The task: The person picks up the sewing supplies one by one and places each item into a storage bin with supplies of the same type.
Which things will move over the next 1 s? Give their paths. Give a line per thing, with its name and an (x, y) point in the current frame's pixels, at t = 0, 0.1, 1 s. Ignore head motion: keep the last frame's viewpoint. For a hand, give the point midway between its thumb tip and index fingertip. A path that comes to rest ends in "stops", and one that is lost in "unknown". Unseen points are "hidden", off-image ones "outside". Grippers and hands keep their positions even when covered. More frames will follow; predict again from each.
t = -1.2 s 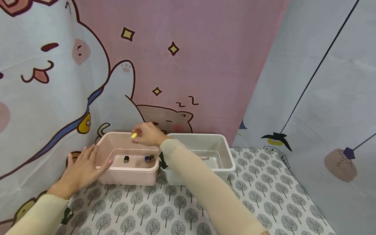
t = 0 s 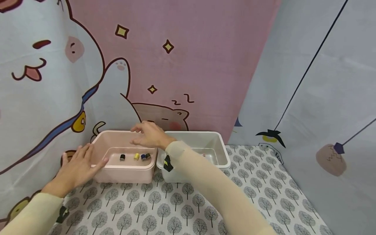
right hand: (134, 137) (134, 138) (143, 151)

